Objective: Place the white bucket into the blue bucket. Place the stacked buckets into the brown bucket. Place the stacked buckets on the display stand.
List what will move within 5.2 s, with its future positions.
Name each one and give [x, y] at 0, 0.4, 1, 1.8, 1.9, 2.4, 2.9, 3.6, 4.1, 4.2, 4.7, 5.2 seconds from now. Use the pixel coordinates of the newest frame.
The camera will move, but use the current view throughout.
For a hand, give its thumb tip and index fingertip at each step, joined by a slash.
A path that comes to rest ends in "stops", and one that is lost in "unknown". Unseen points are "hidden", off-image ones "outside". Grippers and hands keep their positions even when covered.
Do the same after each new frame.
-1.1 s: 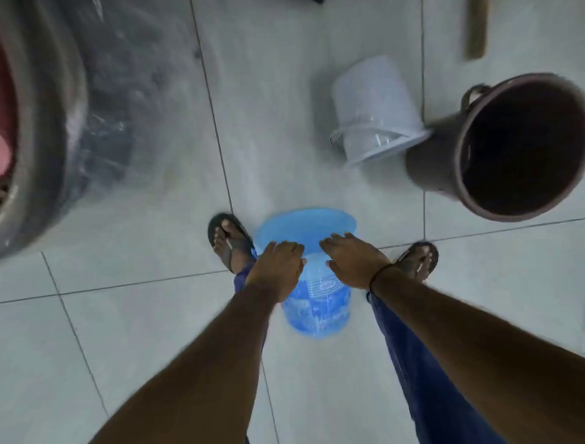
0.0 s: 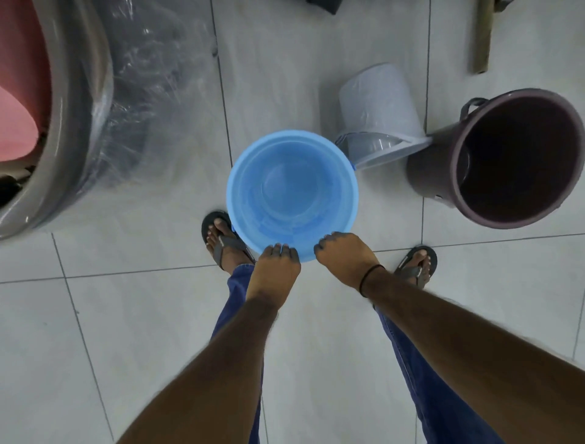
blue plastic bucket: [292, 194] [292, 205] [292, 205] [292, 205] [292, 205] [292, 205] [292, 205] [292, 205] [296, 207] [295, 204] [474, 128] outside
small white bucket: [381, 117] [381, 117] [392, 114] [350, 81] [354, 80] [359, 74] [369, 54] [290, 209] [290, 206] [290, 206] [457, 125] outside
left hand: [278, 270]/[284, 256] [308, 202]/[308, 202] [406, 136]/[405, 145] [319, 116]/[325, 113] [320, 120]/[334, 105] [316, 88]/[322, 92] [256, 148]/[294, 147] [250, 254]/[257, 244] [247, 225]/[249, 231] [246, 222]/[247, 223] [404, 142]/[367, 103] outside
right hand: [337, 249]/[328, 253] [379, 218]/[376, 215] [374, 151]/[373, 154] [370, 121]/[360, 120] [373, 124]/[362, 113] [397, 108]/[384, 110] [490, 146]/[440, 146] [335, 241]/[329, 234] [344, 220]/[347, 213] [354, 223]/[352, 213] outside outside

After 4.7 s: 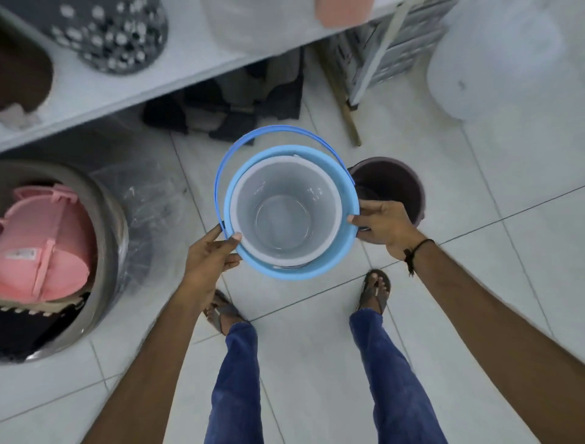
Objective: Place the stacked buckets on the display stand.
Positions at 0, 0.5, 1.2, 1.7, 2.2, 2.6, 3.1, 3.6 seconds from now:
blue plastic bucket: [290, 211] [429, 188] [392, 213] [342, 248] [167, 225] hidden hidden outside
small white bucket: [286, 211] [434, 182] [392, 211] [341, 245] [131, 236] hidden hidden outside
dark brown bucket: [388, 188] [388, 188] [388, 188] [341, 249] [185, 226] outside outside outside
left hand: [241, 235]/[232, 221] [390, 200]/[375, 190] [371, 226]/[360, 220] [309, 263]/[295, 256] [38, 328]/[52, 319] unknown
right hand: [349, 221]/[347, 207] [504, 195]/[497, 183] [433, 224]/[435, 212] [384, 258]/[381, 256] [272, 196]/[267, 189] unknown

